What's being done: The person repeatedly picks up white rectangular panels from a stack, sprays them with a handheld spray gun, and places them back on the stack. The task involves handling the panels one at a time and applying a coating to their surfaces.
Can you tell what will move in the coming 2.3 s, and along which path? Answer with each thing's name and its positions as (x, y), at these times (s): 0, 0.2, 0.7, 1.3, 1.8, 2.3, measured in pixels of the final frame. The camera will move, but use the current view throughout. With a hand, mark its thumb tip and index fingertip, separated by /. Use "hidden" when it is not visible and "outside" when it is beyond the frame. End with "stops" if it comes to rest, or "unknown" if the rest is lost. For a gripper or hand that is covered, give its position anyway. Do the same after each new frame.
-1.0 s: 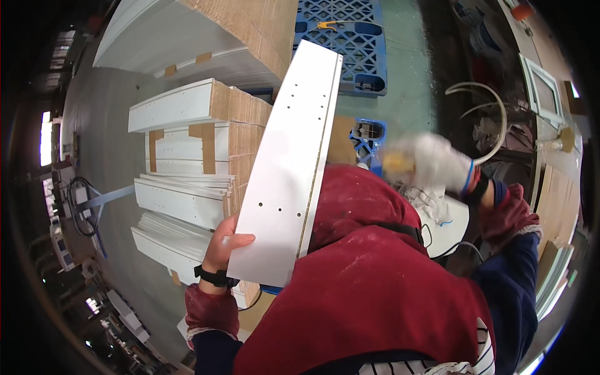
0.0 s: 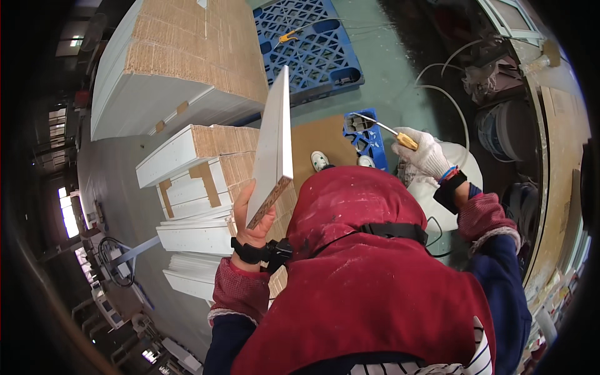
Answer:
white rectangular panel with drilled holes: (273, 150) (259, 137) (281, 191) (187, 233) (191, 248) (201, 243)
yellow-handled spray gun with metal nozzle: (403, 140) (403, 173) (421, 139) (392, 147) (379, 143) (358, 135)
left hand: (247, 188)/(262, 179) (234, 173)/(250, 166) (235, 232)/(255, 220) (205, 281)/(205, 267) (208, 262)/(209, 257) (227, 248)/(225, 251)
right hand: (393, 161)/(392, 146) (394, 183)/(388, 166) (421, 149)/(421, 143) (395, 159)/(391, 149) (379, 154)/(378, 145) (359, 145)/(360, 137)

